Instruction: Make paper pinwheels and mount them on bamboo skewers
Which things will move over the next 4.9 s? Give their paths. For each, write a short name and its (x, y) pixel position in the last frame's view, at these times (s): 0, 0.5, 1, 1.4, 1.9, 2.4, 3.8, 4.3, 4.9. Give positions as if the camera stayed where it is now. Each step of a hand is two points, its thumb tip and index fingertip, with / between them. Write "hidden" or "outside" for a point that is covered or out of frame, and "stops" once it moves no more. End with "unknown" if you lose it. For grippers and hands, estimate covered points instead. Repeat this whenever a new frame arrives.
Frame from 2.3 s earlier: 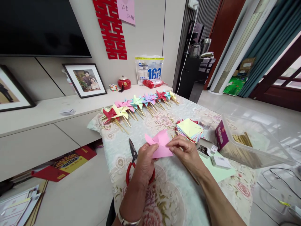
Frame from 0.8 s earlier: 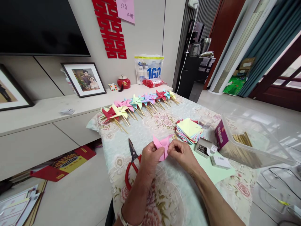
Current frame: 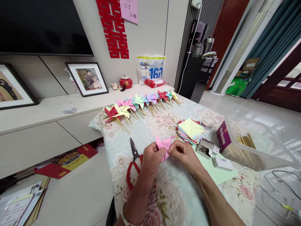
pink paper pinwheel: (165, 146) (167, 155) (170, 157) (171, 156) (176, 142) (172, 146) (161, 144) (163, 144) (163, 145)
left hand: (166, 150)/(166, 146) (164, 157)/(165, 156) (166, 159)/(164, 158) (168, 155)/(167, 154) (181, 145)/(177, 142) (176, 145)/(174, 143) (162, 142)/(160, 143) (165, 145)/(165, 143) (167, 147)/(167, 147)
right hand: (170, 150)/(172, 154) (174, 146)/(170, 133) (171, 157)/(165, 137) (173, 155)/(168, 135) (177, 143)/(178, 129) (174, 145)/(175, 133) (171, 151)/(165, 148) (168, 151)/(167, 153) (171, 152)/(172, 155)

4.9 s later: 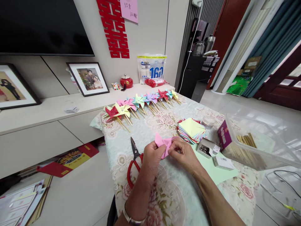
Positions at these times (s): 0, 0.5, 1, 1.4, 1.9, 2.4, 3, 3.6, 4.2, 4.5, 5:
left hand: (167, 146)/(167, 146) (168, 147)/(168, 147) (166, 148)/(167, 149) (168, 144)/(167, 146) (163, 141)/(160, 143) (162, 141)/(160, 142) (162, 141)/(160, 143) (162, 141)/(162, 143) (167, 141)/(167, 139) (167, 141)/(168, 138) (166, 141)/(167, 140)
right hand: (171, 151)/(172, 154) (172, 151)/(173, 154) (171, 150)/(171, 154) (204, 137)/(202, 140) (210, 147)/(208, 151) (207, 145)/(207, 150) (193, 139)/(196, 145) (173, 140)/(173, 141) (167, 141)/(167, 145) stops

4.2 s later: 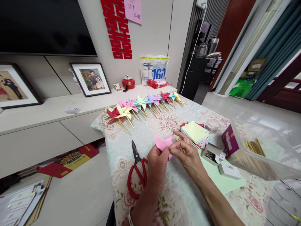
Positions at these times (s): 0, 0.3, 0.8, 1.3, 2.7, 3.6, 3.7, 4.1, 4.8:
pink paper pinwheel: (165, 144) (165, 144) (166, 144) (167, 144) (169, 146) (168, 148) (166, 146) (167, 146) (172, 148)
bamboo skewer: (194, 179) (194, 179) (194, 179) (194, 179) (194, 179) (194, 179) (194, 179) (190, 167) (183, 143)
right hand: (170, 147)/(170, 151) (171, 147)/(171, 149) (171, 146)/(172, 151) (172, 147)/(172, 151) (171, 146)/(174, 136) (181, 141)/(178, 141) (180, 148)/(179, 149) (184, 159)/(180, 156) (185, 140)/(176, 142)

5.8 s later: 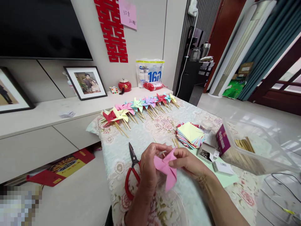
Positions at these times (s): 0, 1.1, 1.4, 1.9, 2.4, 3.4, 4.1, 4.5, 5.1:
pink paper pinwheel: (166, 167) (168, 167) (171, 163) (177, 159) stops
bamboo skewer: (164, 154) (161, 145) (166, 145) (172, 149) stops
left hand: (154, 145)/(167, 149) (162, 145)/(161, 146) (165, 146)/(167, 146) (171, 149)/(170, 151) (171, 150)/(171, 153) (170, 151)/(170, 154) (170, 152)/(171, 155) (171, 153)/(173, 154) (173, 155)/(173, 156)
right hand: (169, 166)/(168, 164) (171, 164)/(172, 165) (173, 159)/(171, 162) (178, 151)/(172, 156) (179, 152)/(172, 157) (178, 154)/(173, 156) (178, 153)/(174, 156) stops

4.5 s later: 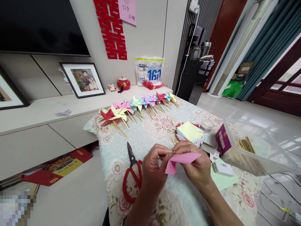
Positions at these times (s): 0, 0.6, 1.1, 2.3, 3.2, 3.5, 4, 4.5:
pink paper pinwheel: (179, 160) (177, 161) (178, 160) (169, 148) (173, 148) (176, 148) (164, 143) (162, 142)
bamboo skewer: (173, 152) (173, 152) hidden (167, 166) hidden hidden (163, 164) (163, 165)
silver thumbtack: hidden hidden hidden (170, 146) hidden hidden (164, 142) (162, 141)
left hand: (171, 154)/(173, 155) (173, 156)/(173, 157) (170, 155)/(173, 155) (172, 159)/(170, 155) (170, 155)/(173, 156) (169, 157)/(175, 158) (167, 152)/(164, 150) (168, 151)/(164, 150)
right hand: (178, 154)/(175, 156) (178, 154)/(174, 155) (180, 152)/(173, 154) (180, 144)/(173, 139) (176, 148)/(175, 147) (176, 147)/(177, 151) (182, 144)/(178, 140) (173, 147)/(168, 144)

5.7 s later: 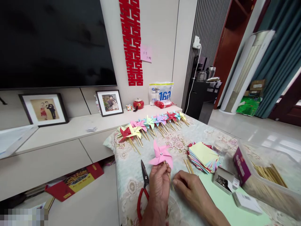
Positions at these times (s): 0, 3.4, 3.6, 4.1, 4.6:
pink paper pinwheel: (161, 155) (142, 127) stops
bamboo skewer: (168, 173) (148, 138) stops
left hand: (168, 163)/(164, 161) (189, 172)/(188, 170) (189, 168)/(189, 170) (191, 170)/(190, 172) (190, 165)/(190, 169)
right hand: (175, 179)/(176, 186) (159, 150)/(157, 148) (169, 153)/(166, 151) (182, 161)/(177, 159) (184, 160)/(178, 158)

